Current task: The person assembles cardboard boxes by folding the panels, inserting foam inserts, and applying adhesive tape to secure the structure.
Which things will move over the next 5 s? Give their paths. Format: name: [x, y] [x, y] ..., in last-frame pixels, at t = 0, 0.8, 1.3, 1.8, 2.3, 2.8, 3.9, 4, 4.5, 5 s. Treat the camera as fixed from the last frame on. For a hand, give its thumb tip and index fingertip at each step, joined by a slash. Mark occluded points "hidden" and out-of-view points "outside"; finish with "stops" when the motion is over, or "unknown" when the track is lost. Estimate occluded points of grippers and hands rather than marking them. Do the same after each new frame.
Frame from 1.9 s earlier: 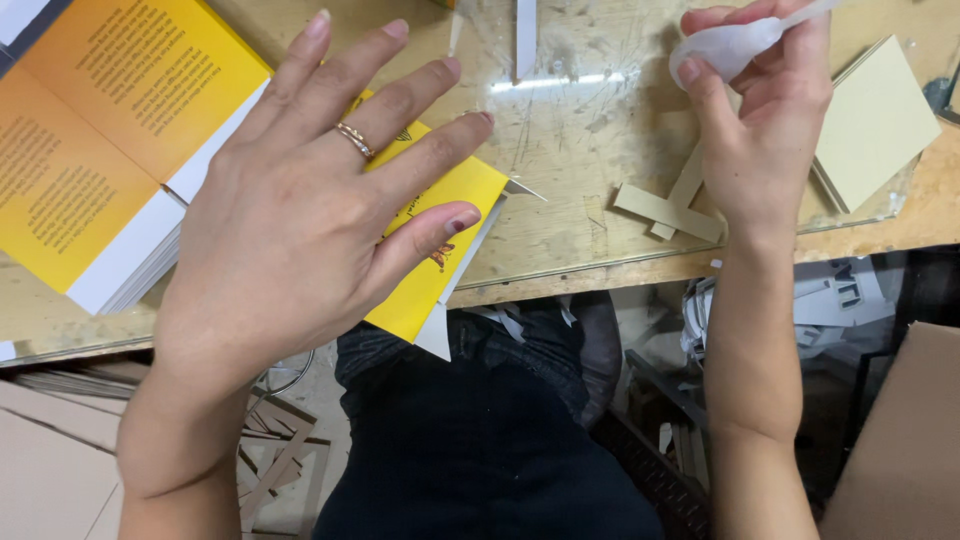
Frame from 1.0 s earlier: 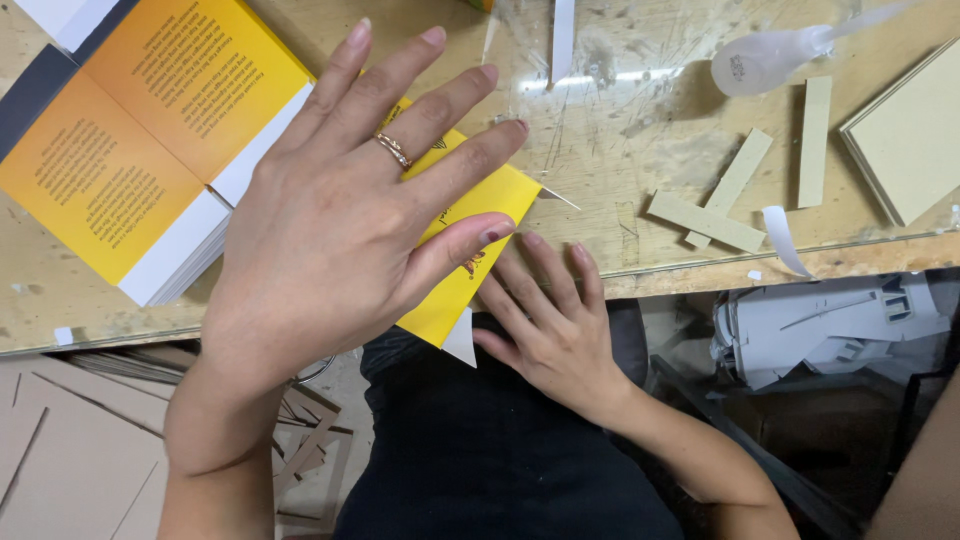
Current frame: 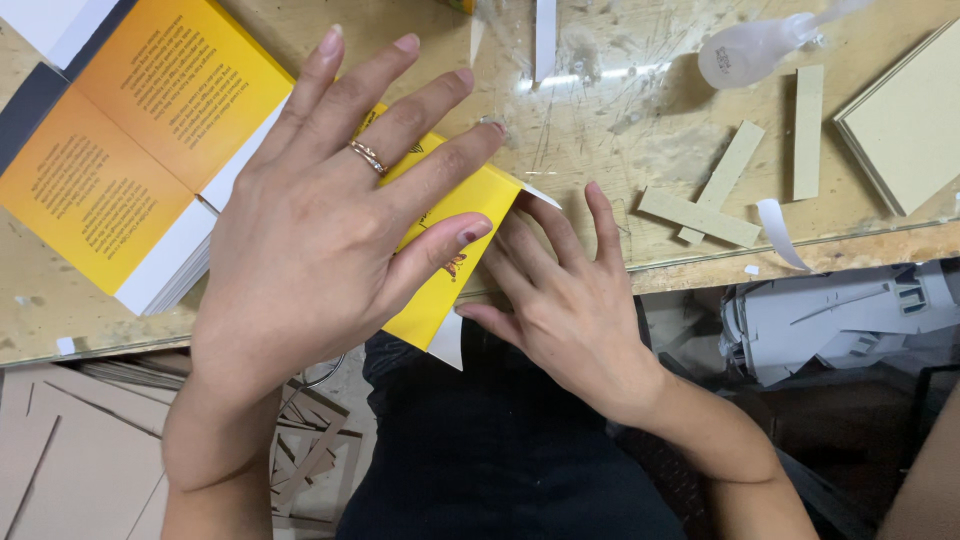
assembled yellow box: [441, 233] [441, 234] [427, 280] [495, 291] [361, 276] hidden outside stops
flat yellow box blank: [138, 147] [138, 147] [138, 147] [138, 147] [138, 147] [138, 147] [337, 278] [343, 279] [438, 296] [447, 299]
left hand: [488, 214]/[494, 128] [491, 212]/[494, 128] [434, 365]/[319, 174] [434, 303]/[433, 324] [288, 283]/[142, 272] outside [389, 435]/[420, 385] [381, 439]/[414, 390] [390, 445]/[448, 414] [504, 414]/[513, 343]
right hand: [453, 304]/[479, 230] [473, 303]/[448, 276] [542, 363]/[525, 342] [593, 276]/[619, 311] [568, 342]/[614, 244] [583, 322]/[605, 233] [398, 247]/[394, 164] [393, 253]/[395, 174] [517, 359]/[505, 340] [536, 385]/[563, 275]

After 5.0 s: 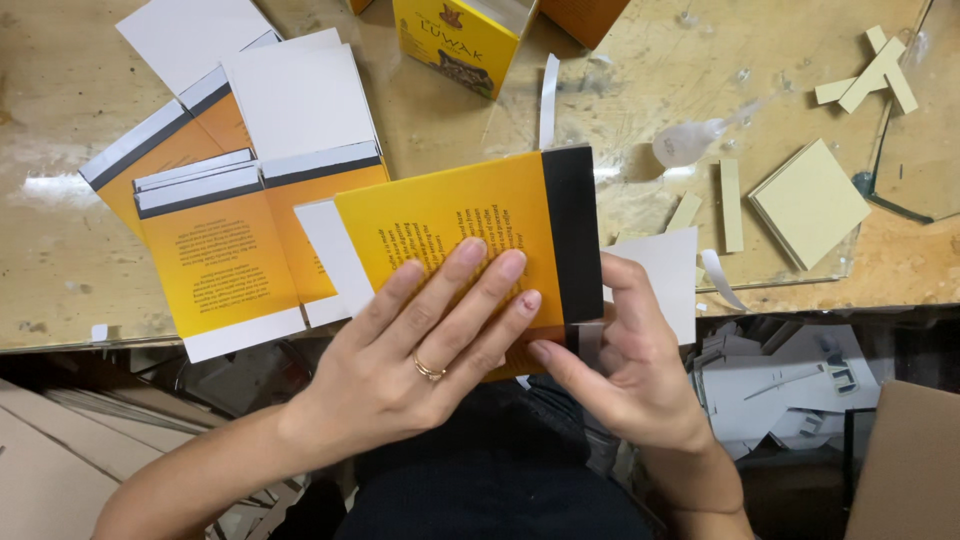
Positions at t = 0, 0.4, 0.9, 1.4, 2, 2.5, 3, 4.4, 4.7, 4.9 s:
flat yellow box blank: [473, 278] [503, 305] [456, 323] [459, 319] [531, 315] [572, 367] [539, 350] [521, 282] [540, 249] [522, 250]
left hand: [518, 355]/[532, 289] [537, 374]/[538, 309] [488, 296]/[492, 265] [466, 290]/[479, 264] [511, 372]/[539, 327] [503, 399]/[491, 403] [419, 390]/[405, 420] [479, 402]/[435, 394] [367, 365]/[379, 307] [415, 359]/[409, 277]
right hand: [538, 350]/[561, 263] [593, 364]/[623, 306] [529, 314]/[541, 270] [512, 341]/[525, 313] [594, 386]/[633, 397] [708, 420]/[642, 450] [754, 431]/[687, 453] [644, 329]/[693, 314] [613, 306]/[649, 302] [597, 317]/[637, 297]

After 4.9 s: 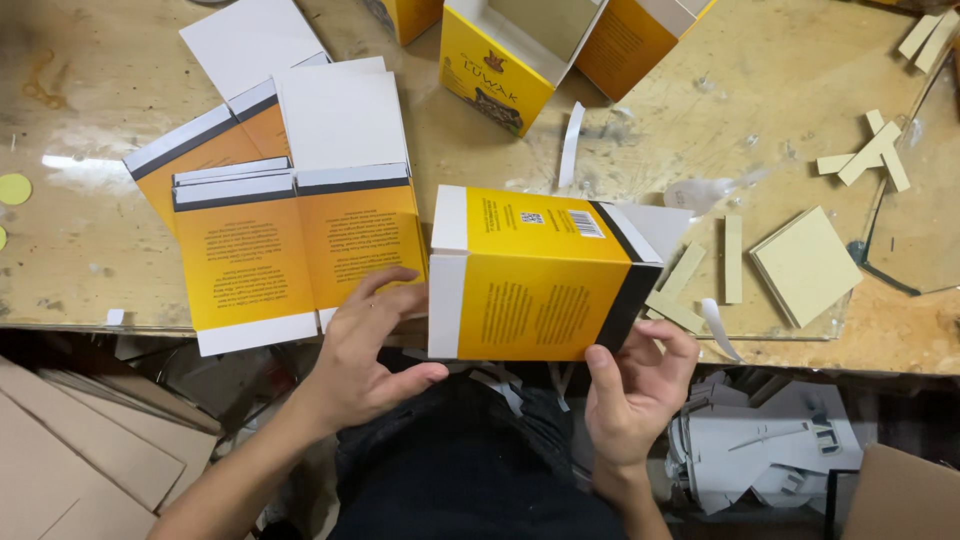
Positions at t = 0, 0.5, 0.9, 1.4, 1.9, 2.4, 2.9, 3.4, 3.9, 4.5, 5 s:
flat yellow box blank: [540, 278] [524, 270] [505, 277] [491, 255] [509, 283] [496, 296] [503, 301] [500, 301] [504, 252] stops
white tape roll: hidden hidden outside outside outside outside outside [259, 110] [515, 324] [501, 365] [495, 331]
left hand: [431, 372]/[430, 293] [458, 286]/[430, 223] [422, 244]/[429, 199] [383, 206]/[400, 171] [444, 273]/[427, 199] [453, 277]/[437, 222] [198, 6]/outside [224, 163]/[241, 147] [460, 378]/[469, 330] [414, 329]/[447, 332] [423, 303]/[451, 301]
right hand: [603, 350]/[642, 333] [563, 322]/[612, 278] [542, 353]/[578, 290] [589, 322]/[590, 305] [609, 329]/[642, 298] [476, 322]/[511, 254] [489, 318]/[513, 257] [486, 303]/[512, 247] [478, 421]/[468, 356] [573, 403]/[549, 387] [537, 391]/[552, 299]

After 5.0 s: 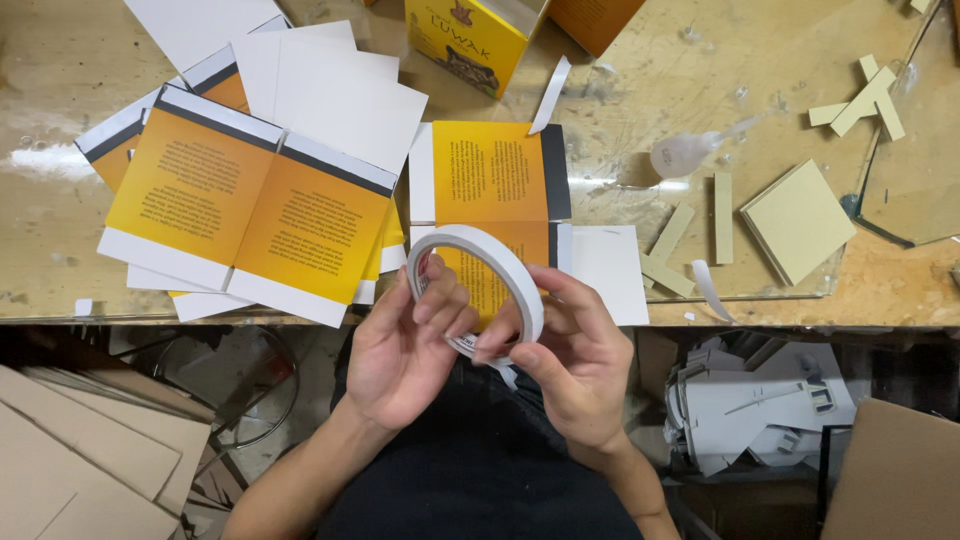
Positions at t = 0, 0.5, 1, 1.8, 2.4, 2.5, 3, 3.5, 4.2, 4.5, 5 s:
flat yellow box blank: [492, 219] [492, 219] [492, 219] [492, 219] [492, 219] [492, 219] [492, 219] [492, 219] [492, 219] [488, 229] [519, 240]
white tape roll: [474, 293] [484, 258] [461, 250] [497, 308] [500, 289] [491, 294] [539, 402] [491, 343] [494, 331] [418, 306] [372, 317]
left hand: [407, 276]/[436, 273] [404, 251]/[444, 243] [389, 230]/[428, 228] [499, 356]/[520, 306] [495, 377]/[519, 377] [509, 378]/[519, 376] [516, 379]/[510, 381] [495, 420]/[497, 419] [492, 359]/[547, 365] [372, 368]/[424, 342] [395, 376]/[435, 347]
right hand: [527, 359]/[540, 265] [581, 250]/[609, 217] [467, 368]/[470, 341] [569, 340]/[541, 278] [534, 344]/[541, 315] [585, 355]/[577, 340] [511, 333]/[464, 309] [522, 282]/[449, 274] [516, 300]/[474, 258] [498, 316]/[502, 250] [551, 331]/[540, 285]

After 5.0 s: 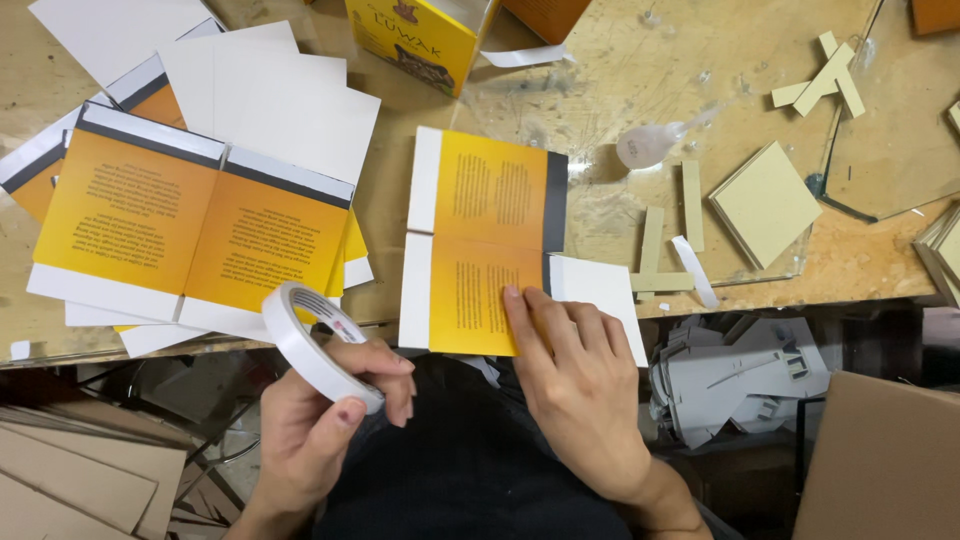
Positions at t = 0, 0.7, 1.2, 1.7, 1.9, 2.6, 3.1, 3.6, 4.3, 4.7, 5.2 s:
flat yellow box blank: [487, 243] [435, 225] [415, 209] [419, 208] [419, 208] [419, 208] [419, 208] [419, 208] [424, 203] [421, 205] [416, 209]
white tape roll: [324, 349] [251, 154] [263, 250] [373, 296] [371, 323] [365, 360] [365, 345] [333, 326] [336, 306] [333, 317] [357, 351]
left hand: [359, 403]/[401, 366] [347, 194]/[288, 99] [207, 266]/[209, 182] [398, 341]/[444, 289] [459, 361]/[497, 322] [462, 412]/[501, 350] [465, 360]/[475, 355] [444, 293]/[453, 275] [421, 258]/[414, 274] [423, 266]/[410, 282] [432, 270]/[410, 292]
right hand: [525, 334]/[510, 290] [508, 313]/[495, 272] [502, 306]/[488, 284] [483, 334]/[469, 280] [477, 335]/[456, 315] [466, 358]/[459, 327] [484, 348]/[475, 344] [562, 285]/[562, 298] [527, 274]/[530, 285] stops

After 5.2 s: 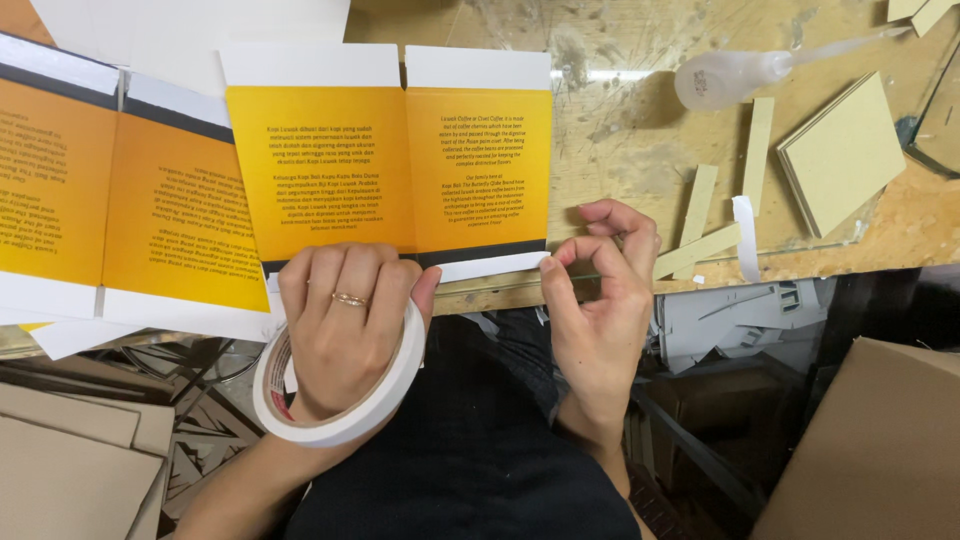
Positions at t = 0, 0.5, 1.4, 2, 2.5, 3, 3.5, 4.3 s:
flat yellow box blank: [408, 172] [411, 170] [409, 176] [410, 171] [417, 178] [416, 173] [407, 173] [345, 205]
white tape roll: [339, 368] [344, 360] [335, 354] [359, 353] [373, 354] [369, 352] [318, 449] [319, 454]
left hand: [432, 260]/[404, 284] [428, 258]/[405, 278] [420, 257]/[395, 283] [415, 246]/[402, 267] [425, 271]/[415, 273] [444, 247]/[427, 277] [445, 439]/[462, 409] [425, 374]/[434, 370]
right hand: [552, 257]/[551, 268] [548, 254]/[548, 267] [544, 252]/[556, 271] [438, 327]/[454, 273] [499, 289]/[545, 230] [459, 251]/[496, 167] [444, 243]/[486, 161] [445, 371]/[451, 379]

